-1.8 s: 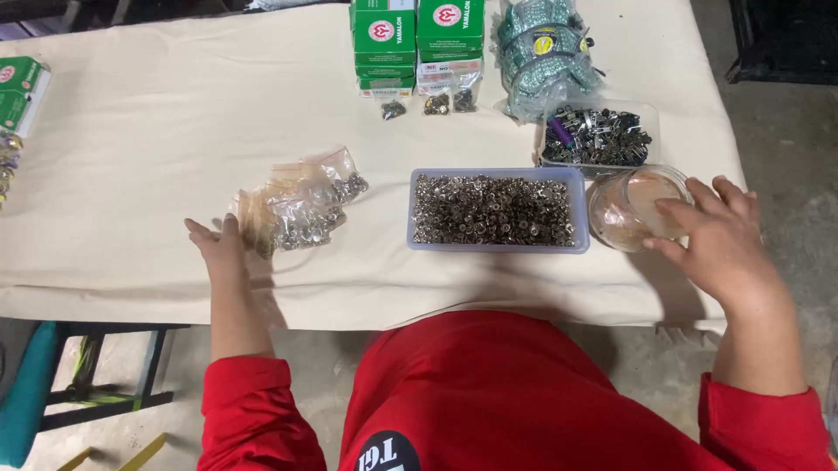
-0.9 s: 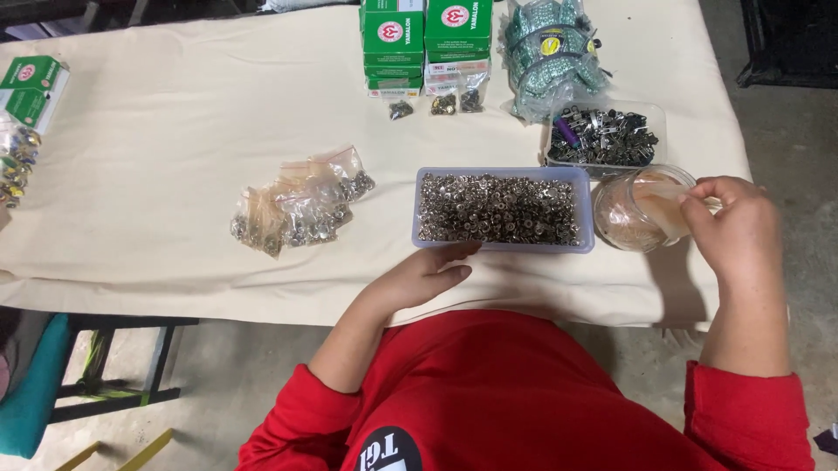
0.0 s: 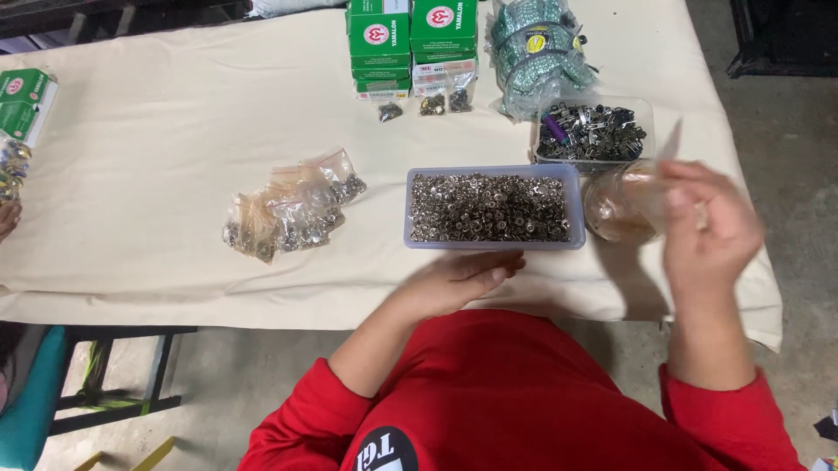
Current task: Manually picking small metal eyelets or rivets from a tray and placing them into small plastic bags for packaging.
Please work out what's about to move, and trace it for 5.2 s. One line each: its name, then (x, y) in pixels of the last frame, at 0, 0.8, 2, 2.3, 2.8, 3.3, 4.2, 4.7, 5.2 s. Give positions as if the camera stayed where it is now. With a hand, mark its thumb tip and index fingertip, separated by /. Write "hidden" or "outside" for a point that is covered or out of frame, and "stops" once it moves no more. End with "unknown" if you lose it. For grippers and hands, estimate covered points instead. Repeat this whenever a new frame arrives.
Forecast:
small clear zip bag: (665, 164) (475, 242) (475, 304) (470, 307) (460, 294) (431, 189) (451, 192) (456, 194) (461, 195)
small clear zip bag: (644, 199) (661, 203) stops
left hand: (502, 274)/(519, 254) (488, 245)/(486, 239) (471, 320)/(497, 282) (473, 330)/(498, 296) (468, 313)/(486, 286) (443, 195)/(436, 168) (462, 202)/(452, 169) (468, 204)/(457, 173) (474, 211)/(462, 178)
right hand: (677, 192)/(666, 188) (514, 255)/(500, 231) (476, 307)/(489, 327) (486, 319)/(487, 330) (479, 298)/(455, 291) (466, 211)/(454, 193) (499, 206)/(490, 197) (513, 183)/(504, 180) (510, 196)/(502, 185)

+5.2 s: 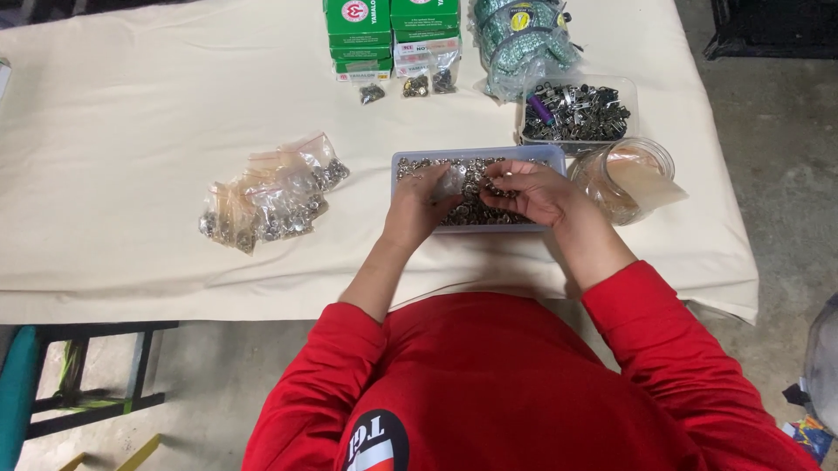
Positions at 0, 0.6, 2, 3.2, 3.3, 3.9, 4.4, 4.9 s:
handful of metal eyelets: (498, 187) (495, 176) (482, 175) (494, 168) (492, 167) (482, 174) stops
right hand: (497, 181)/(489, 171) (498, 181)/(489, 167) (475, 173)/(465, 163) (490, 153)/(476, 149) (491, 167)/(477, 154) (479, 176)/(467, 163) (477, 170)/(464, 162) (474, 176)/(464, 164)

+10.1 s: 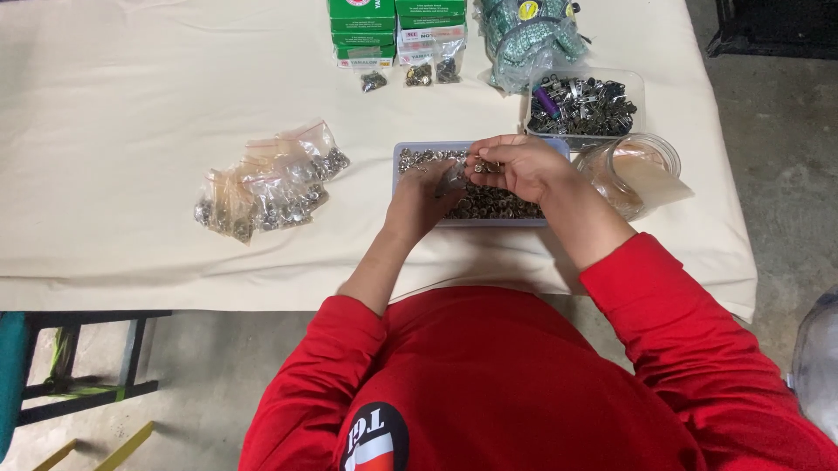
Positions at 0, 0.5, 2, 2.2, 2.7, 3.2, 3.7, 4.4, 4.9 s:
right hand: (479, 155)/(472, 149) (478, 171)/(462, 162) (483, 168)/(463, 153) (474, 166)/(458, 154) (483, 169)/(463, 152) (493, 162)/(473, 147) (485, 164)/(463, 147) (467, 142)/(455, 142) (467, 134)/(451, 124)

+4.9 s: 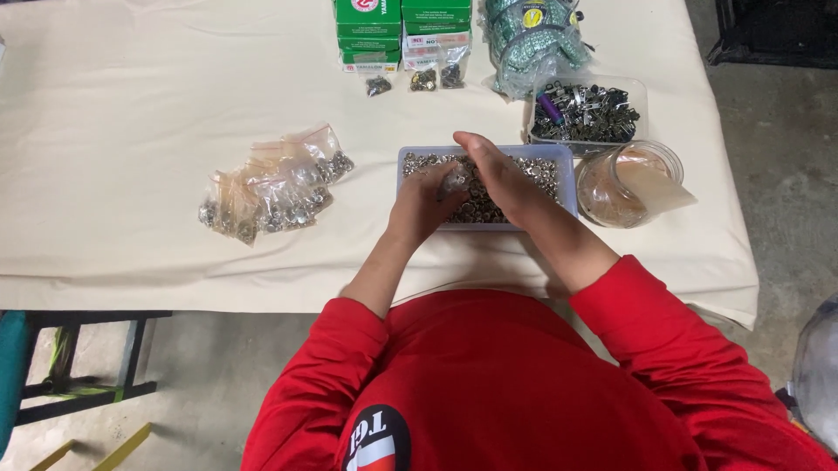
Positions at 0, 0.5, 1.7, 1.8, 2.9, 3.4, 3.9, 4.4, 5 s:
small clear zip bag: (454, 182) (455, 174) (430, 172) (431, 168) (447, 175) (454, 178) stops
handful of metal eyelets: hidden hidden hidden hidden (506, 181) (505, 169) (483, 166) (495, 163) (475, 168)
left hand: (464, 194)/(460, 161) (466, 180)/(469, 153) (434, 170)/(439, 156) (438, 169)/(438, 151) (457, 189)/(447, 158) (460, 196)/(454, 162) stops
right hand: (473, 139)/(456, 129) (469, 168)/(473, 170) (490, 186)/(480, 165) (489, 213)/(477, 180) (507, 175)/(498, 160) (507, 168)/(498, 153) (484, 162)/(473, 154) (487, 153)/(478, 144) (482, 164)/(470, 155)

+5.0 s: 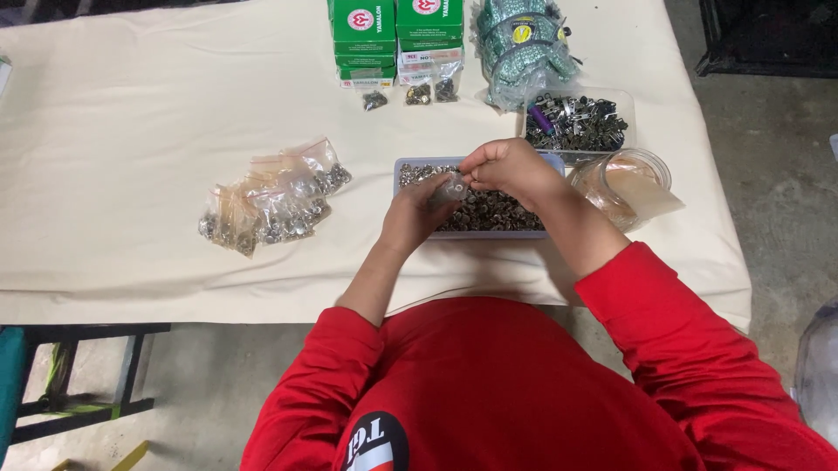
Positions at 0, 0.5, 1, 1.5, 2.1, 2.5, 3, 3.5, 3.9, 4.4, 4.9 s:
small clear zip bag: (449, 190) (450, 189) (450, 189) (450, 189) (451, 189) (449, 190) (450, 190) (449, 190) (453, 189) (470, 193) (458, 220)
left hand: (458, 204)/(451, 172) (455, 206)/(450, 173) (457, 205)/(451, 173) (458, 204)/(451, 171) (456, 205)/(450, 173) (456, 205)/(451, 173) (456, 205)/(450, 172) (457, 205)/(450, 173) (456, 204)/(454, 172) (486, 223)/(487, 197) (467, 249)/(465, 243)
right hand: (475, 174)/(463, 166) (478, 171)/(465, 162) (482, 168)/(470, 156) (484, 169)/(473, 153) (484, 169)/(472, 149) (474, 176)/(449, 155) (475, 170)/(449, 153) (471, 173)/(445, 157) (479, 183)/(455, 177) (471, 167)/(466, 174) (465, 212)/(471, 208)

